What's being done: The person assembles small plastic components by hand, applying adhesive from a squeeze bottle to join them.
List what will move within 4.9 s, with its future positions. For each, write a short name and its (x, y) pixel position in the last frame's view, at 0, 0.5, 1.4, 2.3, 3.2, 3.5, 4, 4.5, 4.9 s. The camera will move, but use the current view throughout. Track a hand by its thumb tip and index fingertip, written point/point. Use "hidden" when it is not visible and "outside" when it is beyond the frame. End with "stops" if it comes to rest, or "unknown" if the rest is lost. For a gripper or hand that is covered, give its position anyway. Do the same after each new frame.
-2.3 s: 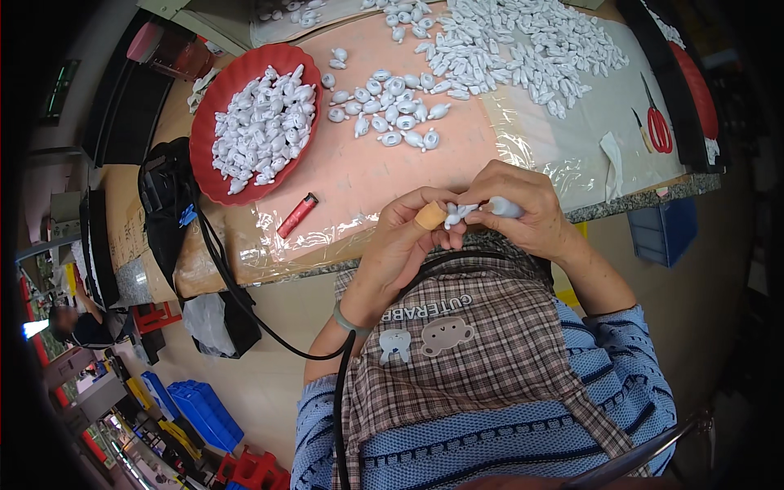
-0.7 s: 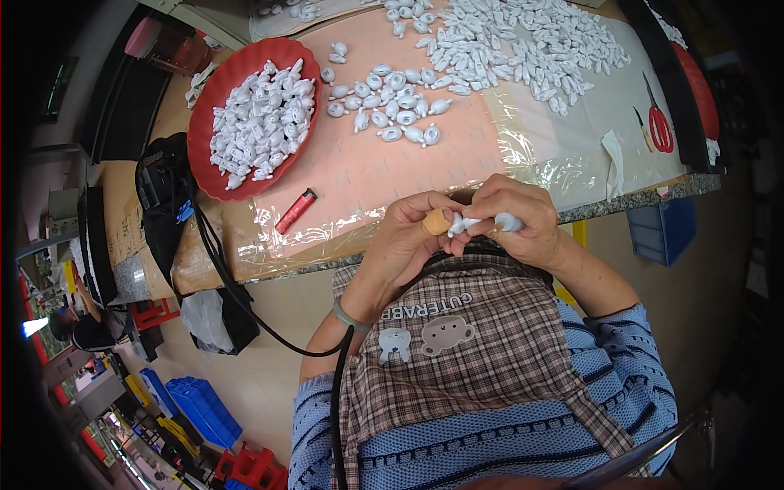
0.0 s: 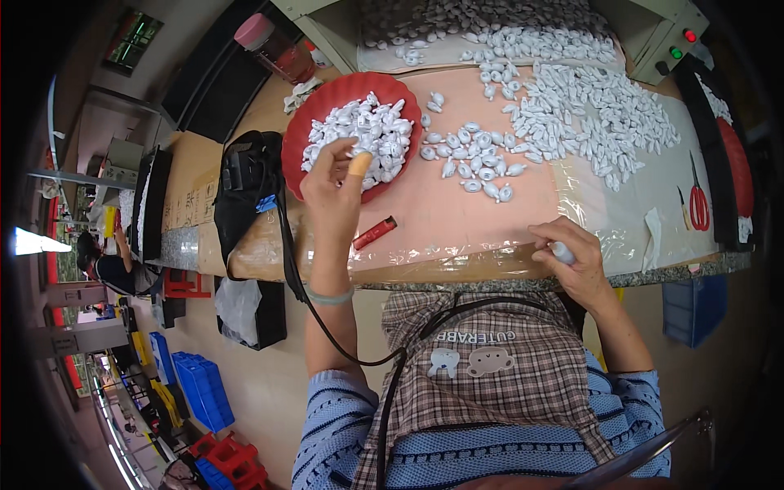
translucent glue squeeze bottle: (561, 251) (556, 252) (558, 255) (564, 247) (581, 247) (578, 248) (575, 248) (575, 253) (571, 257)
round white plastic body piece: (472, 185) (472, 185) (476, 184) (485, 226) (506, 250) (507, 251) (510, 254) (508, 256) (505, 250)
left hand: (366, 157)/(355, 144) (387, 152)/(389, 127) (465, 183)/(468, 170) (484, 236)/(491, 213) (494, 247)/(510, 237) (494, 249)/(511, 237) (497, 253)/(513, 238) (497, 255)/(511, 245) (495, 252)/(505, 240)
right hand: (539, 253)/(534, 228) (538, 253)/(534, 237) (538, 256)/(535, 240) (552, 254)/(554, 221) (580, 253)/(587, 208) (573, 254)/(584, 212) (571, 255)/(579, 216) (571, 261)/(586, 219) (564, 268)/(582, 228)

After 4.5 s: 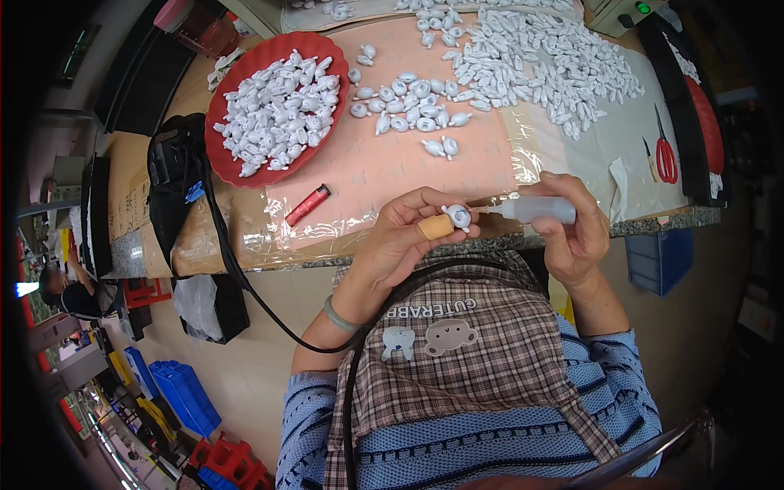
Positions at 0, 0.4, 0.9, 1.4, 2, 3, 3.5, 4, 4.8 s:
translucent glue squeeze bottle: (538, 209) (533, 214) (528, 217) (549, 187) (589, 144) (545, 185) (512, 216) stops
round white plastic body piece: (458, 217) (454, 210) (449, 204) (446, 202) (444, 198) (455, 204) (462, 211) stops
slender white plastic piece: hidden hidden hidden hidden (571, 131) (511, 184) (477, 210) stops
left hand: (445, 217)/(460, 203) (442, 213)/(453, 199) (443, 211)/(450, 191) (441, 205)/(447, 190) (439, 201)/(445, 189) (451, 207)/(456, 191) (459, 220)/(461, 197) (465, 222)/(468, 200) (465, 227)/(468, 203)
right hand: (533, 219)/(548, 170) (526, 227)/(544, 180) (519, 229)/(536, 187) (537, 197)/(550, 166) (579, 145)/(584, 130) (514, 188)/(512, 183) (485, 214)/(482, 199) (482, 220)/(482, 205) (482, 223)/(485, 208)

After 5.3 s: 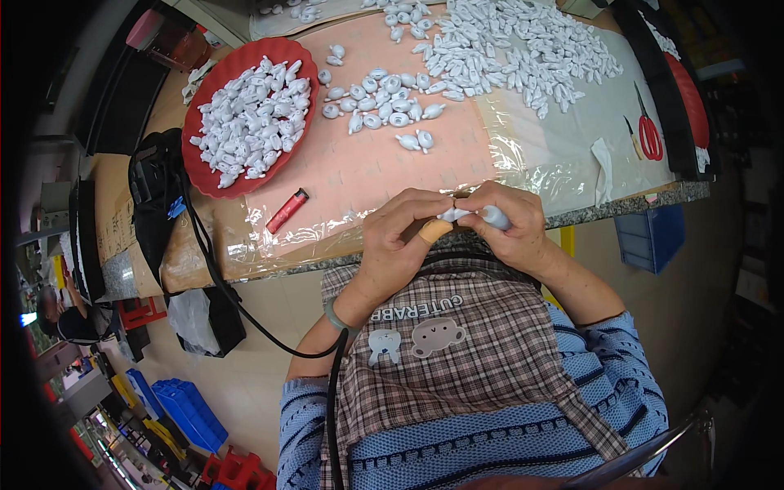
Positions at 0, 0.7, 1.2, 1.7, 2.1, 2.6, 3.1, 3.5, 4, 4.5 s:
translucent glue squeeze bottle: (494, 217) (492, 215) (490, 214) (489, 212) (493, 206) (495, 201) (503, 202) (500, 207) (505, 222) (497, 207)
left hand: (448, 225)/(450, 205) (446, 224)/(447, 205) (447, 224)/(446, 205) (446, 222)/(445, 203) (443, 217)/(444, 193) (435, 206)/(441, 184) (449, 217)/(454, 191) (449, 220)/(452, 191) (455, 228)/(460, 198) (451, 222)/(451, 196)
right hand: (462, 218)/(464, 206) (461, 216)/(462, 203) (461, 215)/(461, 204) (462, 213)/(462, 202) (462, 207)/(463, 195) (460, 212)/(457, 190) (468, 208)/(468, 195) (465, 215)/(469, 200) (466, 226)/(472, 209) (462, 215)/(468, 199)

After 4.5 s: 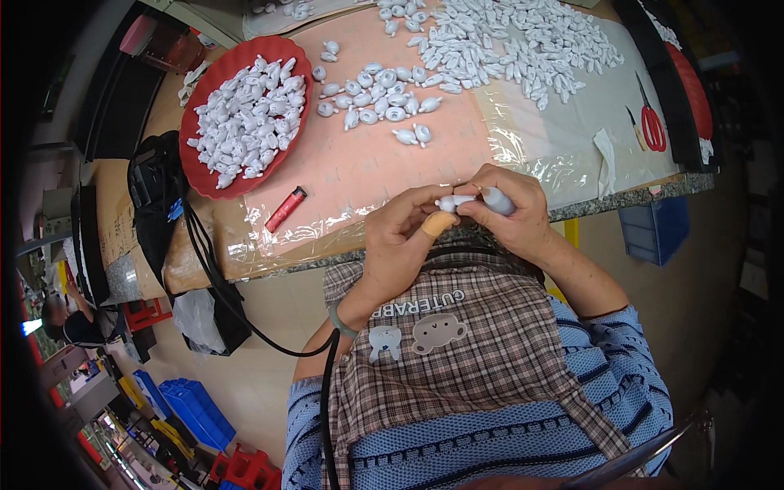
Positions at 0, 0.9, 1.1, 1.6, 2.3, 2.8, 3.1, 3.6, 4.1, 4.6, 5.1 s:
round white plastic body piece: (446, 203) (450, 218) (451, 221) (449, 222) (449, 219) (444, 214) (442, 211) (440, 212) (429, 208) (427, 208) (444, 218)
slender white plastic piece: (463, 198) (465, 214) (465, 215) (464, 215) (462, 214) (459, 211) (460, 209) (458, 210) (439, 197) (433, 194) (456, 211)
left hand: (450, 217)/(450, 191) (451, 229)/(448, 204) (452, 230)/(449, 207) (449, 229)/(448, 208) (450, 229)/(448, 206) (448, 227)/(445, 201) (447, 222)/(443, 192) (441, 225)/(439, 195) (412, 203)/(433, 182) (405, 195)/(435, 185) (429, 209)/(449, 196)
right hand: (461, 210)/(467, 193) (461, 219)/(472, 207) (461, 222)/(471, 209) (461, 221)/(470, 210) (460, 219)/(468, 208) (458, 215)/(468, 205) (458, 216)/(466, 203) (457, 222)/(461, 202) (473, 207)/(474, 184) (474, 205)/(470, 185) (460, 219)/(453, 197)

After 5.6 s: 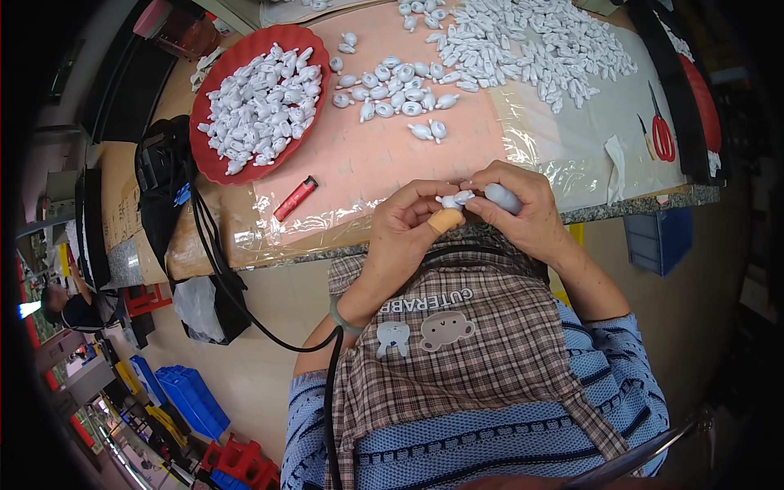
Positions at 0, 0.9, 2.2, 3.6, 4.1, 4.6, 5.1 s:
translucent glue squeeze bottle: (502, 198) (496, 190) (495, 190) (509, 184) (509, 198) (507, 219) (501, 215)
round white plastic body piece: (448, 202) (451, 202) (450, 201) (445, 203) (450, 210) (458, 229) (455, 225)
slender white plastic piece: (463, 196) (462, 195) (462, 194) (447, 185) (466, 199) (473, 224) (469, 219)
left hand: (457, 213)/(456, 189) (451, 208)/(456, 188) (454, 207)/(457, 188) (429, 198)/(450, 180) (433, 195)/(458, 187) (444, 212)/(460, 208) (441, 211)/(456, 206)
right hand: (472, 203)/(473, 189) (465, 196)/(469, 194) (465, 195)/(467, 193) (480, 188)/(477, 191) (473, 204)/(468, 182) (471, 234)/(472, 217) (465, 231)/(469, 216)

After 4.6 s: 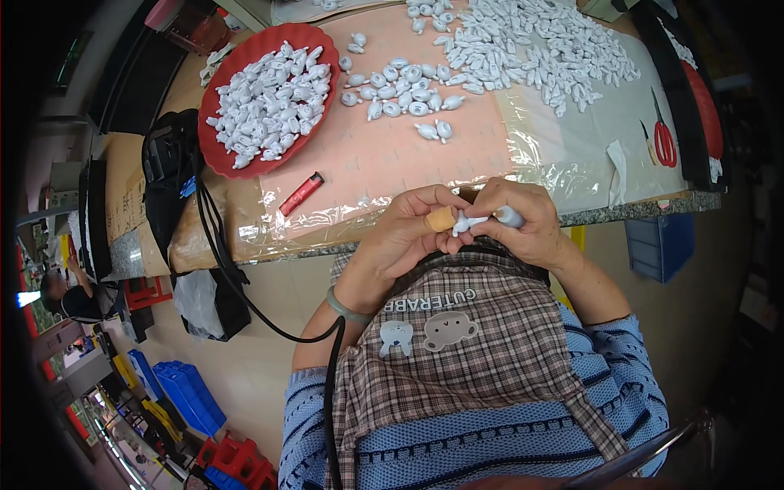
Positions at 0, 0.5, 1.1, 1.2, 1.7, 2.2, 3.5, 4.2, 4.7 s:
translucent glue squeeze bottle: (508, 217) (502, 212) (510, 189) (513, 193) (515, 194) (518, 196) (515, 186) (538, 168) (545, 176)
round white plastic body piece: (461, 225) (458, 221) (354, 125) (286, 103) hidden hidden hidden hidden hidden
slender white plastic piece: (475, 220) (471, 216) (367, 112) hidden hidden hidden hidden hidden hidden
round white plastic body piece: (426, 131) (426, 131) (426, 131) (426, 131) (426, 131) (427, 129) (432, 158) (445, 180) (449, 184)
left hand: (447, 208)/(463, 205) (443, 208)/(458, 204) (352, 134)/(348, 116) (300, 106)/(292, 93) (398, 121)/(403, 105) (427, 134)/(428, 120) (426, 161)/(435, 143) (430, 182)/(448, 162) (432, 187)/(450, 167)
right hand: (473, 230)/(474, 213) (467, 227)/(471, 213) (478, 199)/(472, 169) (479, 202)/(473, 177) (484, 201)/(478, 181) (487, 200)/(482, 183) (501, 193)/(503, 165) (521, 180)/(536, 142) (549, 180)/(546, 129)

